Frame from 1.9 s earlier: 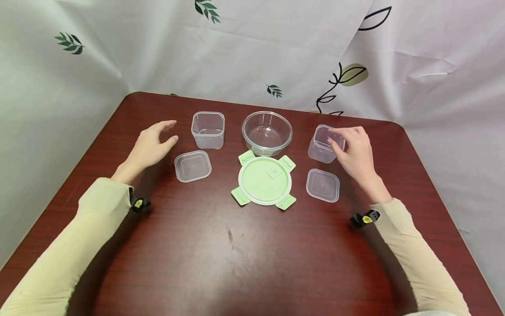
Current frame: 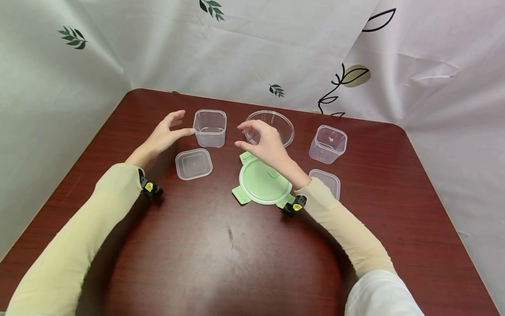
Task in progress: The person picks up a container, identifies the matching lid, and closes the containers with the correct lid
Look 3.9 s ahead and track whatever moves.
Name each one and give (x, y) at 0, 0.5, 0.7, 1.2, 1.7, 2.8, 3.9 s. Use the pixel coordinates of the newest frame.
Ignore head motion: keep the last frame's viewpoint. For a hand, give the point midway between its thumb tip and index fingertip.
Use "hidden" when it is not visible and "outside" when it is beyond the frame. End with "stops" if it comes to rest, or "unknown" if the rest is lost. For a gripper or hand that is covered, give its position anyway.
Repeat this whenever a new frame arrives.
clear square plastic lid: (194, 164) (194, 164) (194, 164) (194, 164) (194, 164) (197, 171) (207, 168)
left hand: (183, 118) (186, 121) (189, 124) (193, 123) (197, 121) (193, 126) (192, 128)
right hand: (233, 136) (210, 145) (206, 148) (197, 155) (195, 158) (198, 164) (208, 153)

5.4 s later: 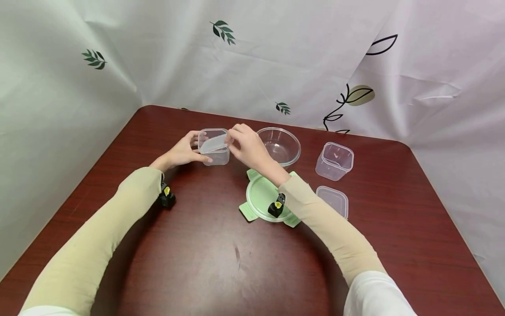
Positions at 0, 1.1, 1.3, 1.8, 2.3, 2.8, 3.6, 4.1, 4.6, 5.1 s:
left hand: (202, 145) (201, 145) (201, 146) (202, 144) (202, 145) (202, 144) (202, 144) (198, 155) (202, 176) (232, 176)
right hand: (225, 142) (217, 148) (216, 147) (200, 140) unknown

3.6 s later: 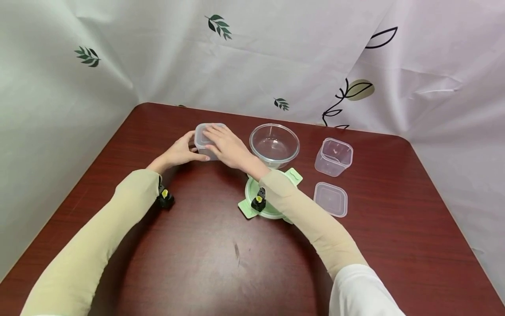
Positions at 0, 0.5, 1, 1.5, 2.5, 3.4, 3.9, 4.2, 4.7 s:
round green lid with locking tabs: (271, 195) (271, 195) (271, 195) (271, 195) (272, 192) (273, 194) (276, 181) (281, 167) (287, 144)
left hand: (199, 142) (195, 153) (199, 175) (230, 174) (248, 168) (251, 167) (254, 154) (258, 139) (264, 124)
right hand: (199, 139) (216, 146) (245, 159) (280, 171) (290, 174) (292, 169) (298, 155) (306, 142) (316, 126)

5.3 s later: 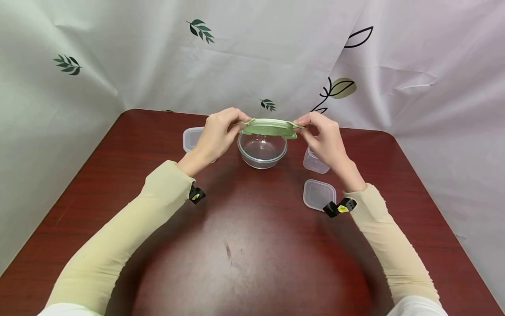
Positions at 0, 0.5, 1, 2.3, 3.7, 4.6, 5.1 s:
round green lid with locking tabs: (269, 128) (271, 130) (266, 128) (263, 141) (264, 152) (264, 157) (263, 156)
round glass bowl: (263, 148) (263, 148) (263, 148) (263, 148) (266, 172) (265, 179) (264, 179)
left hand: (244, 122) (243, 132) (240, 134) (240, 156) (243, 171) (238, 158) (236, 154)
right hand: (295, 126) (294, 135) (291, 139) (280, 160) (284, 171) (284, 156) (282, 150)

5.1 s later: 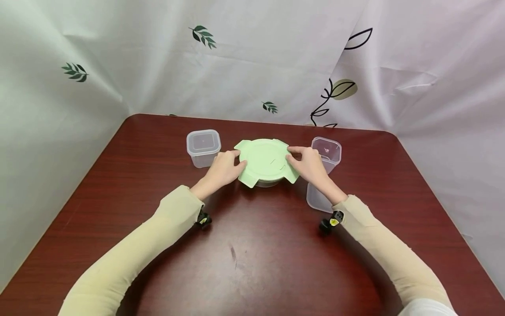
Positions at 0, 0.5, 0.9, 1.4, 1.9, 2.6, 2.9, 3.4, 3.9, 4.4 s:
left hand: (239, 156) (240, 157) (241, 151) (261, 157) stops
right hand: (285, 151) (285, 152) (285, 151) (277, 141) (275, 141) (276, 142) (276, 142) (276, 142) (279, 146) (278, 170)

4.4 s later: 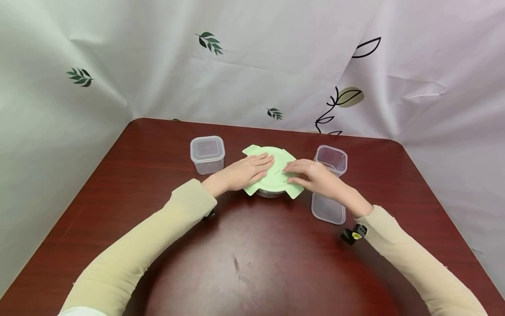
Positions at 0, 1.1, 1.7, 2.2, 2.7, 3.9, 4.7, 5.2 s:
right hand: (284, 178) (281, 191) (281, 189) (281, 190) (280, 190) (284, 171) (275, 168) (275, 168)

